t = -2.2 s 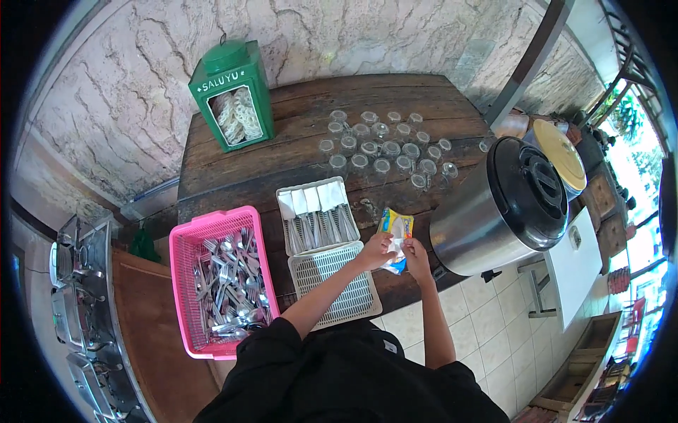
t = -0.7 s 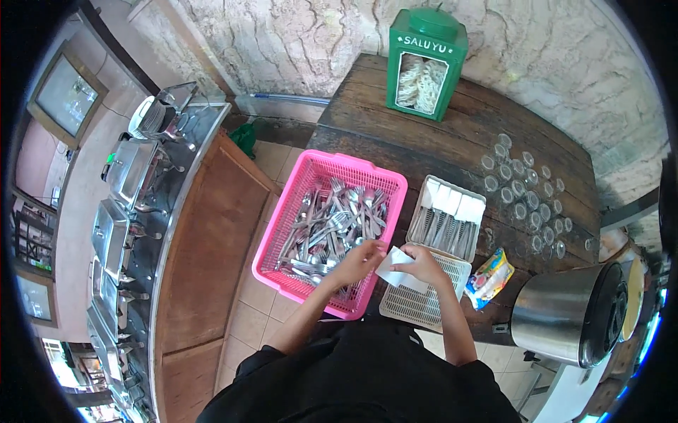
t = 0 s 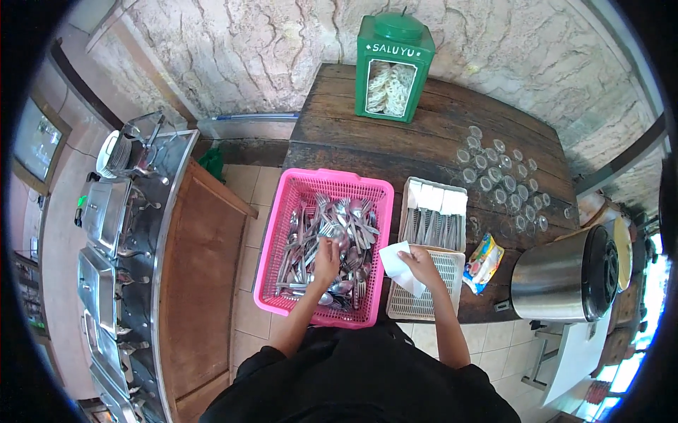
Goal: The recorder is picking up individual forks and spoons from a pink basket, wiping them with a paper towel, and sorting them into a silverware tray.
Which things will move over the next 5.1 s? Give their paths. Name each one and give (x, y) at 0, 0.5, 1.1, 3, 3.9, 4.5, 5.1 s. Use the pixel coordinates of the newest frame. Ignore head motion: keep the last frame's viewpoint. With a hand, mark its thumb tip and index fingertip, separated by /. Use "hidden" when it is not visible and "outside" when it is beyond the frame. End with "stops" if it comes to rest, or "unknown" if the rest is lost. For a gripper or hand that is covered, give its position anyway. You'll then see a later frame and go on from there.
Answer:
white paper napkin: (400, 268) (396, 271) (397, 275) (397, 272) (383, 272) (369, 278) (365, 285)
metal spoon: (341, 245) (378, 255) (377, 262) (370, 263) (357, 264) (340, 270) (327, 283)
metal fork: hidden hidden hidden (352, 259) (353, 269) (339, 272) (326, 284)
left hand: (339, 241)/(335, 244) (373, 266)/(379, 248) (373, 269)/(376, 250) (366, 260)/(365, 248) (351, 275)/(355, 270) (334, 278)/(339, 276) (332, 255)/(342, 270)
right hand: (402, 252)/(399, 254) (396, 245)/(392, 251) (394, 251)/(394, 254) (392, 250)/(393, 253) (373, 255)/(375, 249) (358, 261)/(361, 252) (353, 265)/(357, 255)

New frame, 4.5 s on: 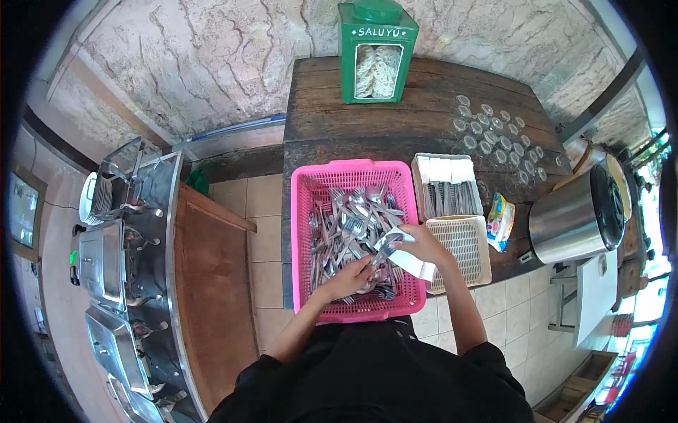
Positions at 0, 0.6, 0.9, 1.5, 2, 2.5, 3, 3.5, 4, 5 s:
white paper napkin: (408, 260) (407, 267) (408, 276) (397, 273) (397, 280) (403, 268) (392, 265) (389, 267) (390, 266) (388, 261)
metal spoon: (376, 259) (368, 275) (371, 274) (358, 280) (370, 268) (372, 263) (361, 264) (361, 268) (361, 273) (357, 283)
metal fork: (376, 261) (367, 277) (370, 277) (356, 281) (368, 269) (371, 264) (360, 265) (360, 269) (360, 274) (354, 286)
left hand: (372, 269)/(376, 266) (366, 246)/(378, 259) (373, 253)/(384, 264) (376, 259)/(375, 258) (373, 266)/(378, 258) (370, 263)/(368, 266) (374, 256)/(371, 254) (370, 256)/(368, 248) (374, 261)/(375, 252) (374, 260)/(369, 251)
right hand: (393, 246)/(393, 236) (390, 250)/(391, 240) (389, 254)/(386, 247) (385, 269)/(384, 257) (384, 265)/(383, 255) (387, 248)/(389, 242) (379, 252)/(382, 244) (380, 253)/(379, 248) (383, 260)/(382, 254) (382, 257)/(383, 254)

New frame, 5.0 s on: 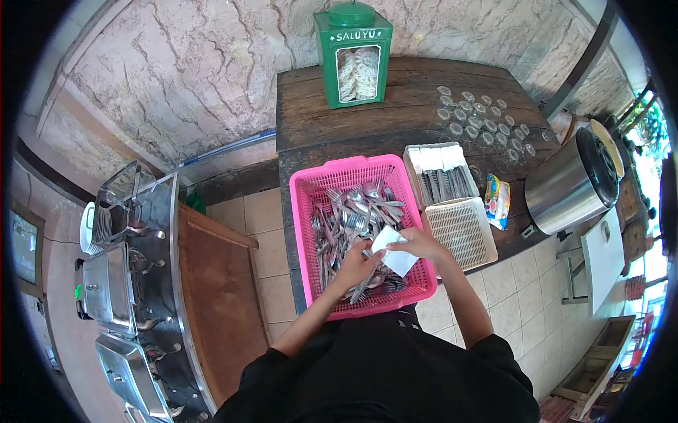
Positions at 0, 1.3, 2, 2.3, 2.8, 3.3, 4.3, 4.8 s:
white paper napkin: (394, 252) (434, 235) (466, 209) (466, 186) (446, 161) stops
metal spoon: (367, 278) (409, 265) (442, 242) (453, 222) (447, 187) (447, 187) hidden hidden
metal fork: (364, 281) (408, 266) (442, 243) (453, 224) (447, 188) (448, 188) hidden hidden
left hand: (380, 252)/(374, 245) (412, 237)/(419, 245) (452, 218)/(448, 226) (451, 196)/(452, 203) (451, 177)/(448, 185) (451, 183)/(445, 187) (464, 198)/(459, 190) (490, 216)/(490, 211)
right hand: (388, 248)/(389, 247) (430, 245)/(425, 230) (455, 214)/(452, 213) (461, 190)/(456, 193) (442, 164)/(445, 162) (440, 166)/(444, 161) (491, 199)/(495, 192) (494, 215)/(494, 213)

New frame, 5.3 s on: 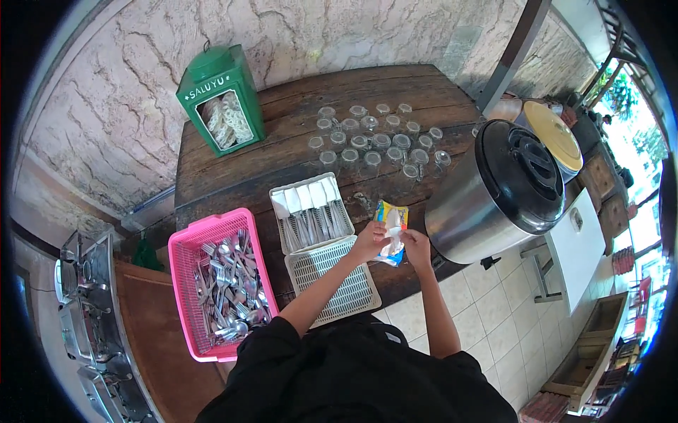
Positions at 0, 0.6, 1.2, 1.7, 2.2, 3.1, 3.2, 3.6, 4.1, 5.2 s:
white paper napkin: (393, 227) (367, 244) (305, 287) (295, 278) (296, 285) (275, 289) (276, 289) (293, 277) (295, 284) (291, 286)
metal spoon: hidden hidden hidden hidden (262, 287) (257, 303) (258, 305) (275, 291) (272, 300) (265, 301)
metal fork: hidden hidden hidden hidden hidden hidden hidden (231, 280) (234, 273) (269, 294)
left hand: (390, 241)/(386, 227) (342, 240)/(342, 240) (283, 278)/(287, 276) (260, 288)/(255, 286) (256, 279)/(252, 276) (253, 279)/(253, 274) (253, 278)/(253, 273) (248, 294)/(246, 290) (233, 273)/(233, 270) (261, 291)/(272, 298)
right hand: (401, 234)/(402, 234) (396, 247)/(397, 244) (287, 283)/(290, 272) (285, 268)/(289, 266) (291, 275)/(294, 274) (261, 280)/(261, 276) (262, 279)/(262, 276) (282, 265)/(283, 262) (280, 269)/(281, 267) (273, 269)/(273, 268)

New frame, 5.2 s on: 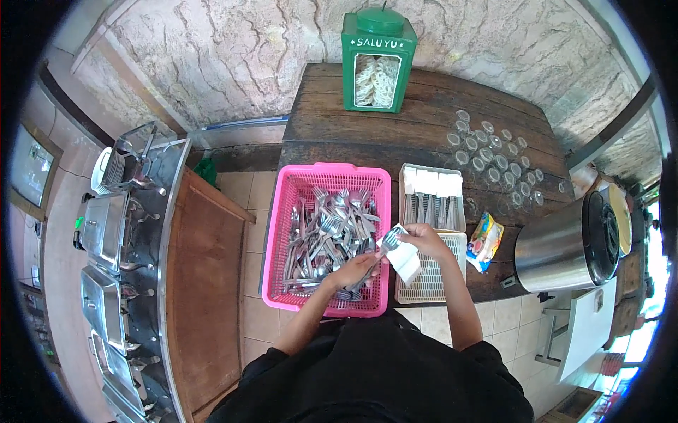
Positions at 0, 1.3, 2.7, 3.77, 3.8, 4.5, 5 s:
white paper napkin: (404, 258) (386, 265) (412, 253) (449, 257) stops
metal spoon: (375, 264) (366, 264) (394, 260) (434, 254) stops
metal fork: (378, 258) (363, 265) (392, 261) (431, 255) stops
left hand: (377, 254)/(382, 264) (369, 242)/(378, 253) (397, 259)/(402, 240) (437, 254)/(440, 246) (437, 255)/(441, 246) (443, 251)/(442, 252) (441, 252)/(438, 247)
right hand: (398, 237)/(395, 236) (386, 238)/(380, 232) (407, 241)/(409, 244) (445, 253)/(440, 250) (446, 250)/(440, 249) (454, 241)/(449, 231) (451, 256)/(447, 250)

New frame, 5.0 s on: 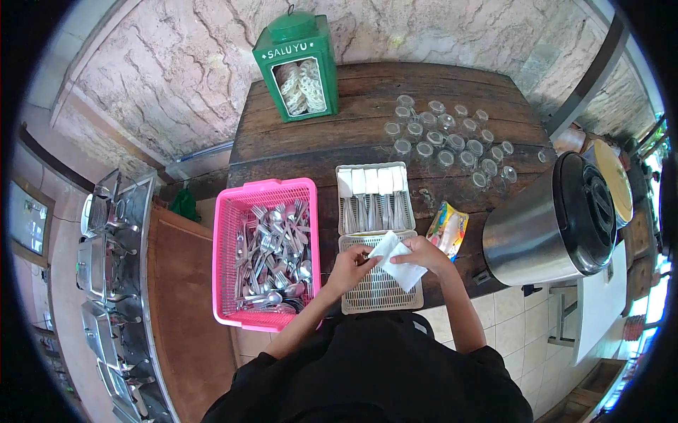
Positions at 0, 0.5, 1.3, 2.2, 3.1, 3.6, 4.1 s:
white paper napkin: (397, 261) (400, 260) (388, 252) (390, 254) (397, 246) (406, 190) (399, 182)
metal spoon: (370, 262) (366, 263) (368, 267) (370, 269) (374, 276) (400, 221) (399, 210)
metal fork: (369, 263) (365, 264) (367, 268) (369, 270) (373, 277) (400, 223) (399, 212)
left hand: (378, 258)/(376, 252) (377, 265)/(386, 252) (380, 255)/(376, 255) (376, 250)/(378, 261) (391, 247)/(383, 250) (398, 195)/(399, 206) (403, 210)/(400, 214)
right hand: (392, 261)/(391, 254) (393, 247)/(391, 246) (390, 254)/(394, 254) (391, 256)/(391, 247) (393, 240)/(397, 241) (404, 188)/(402, 192) (397, 181)/(405, 182)

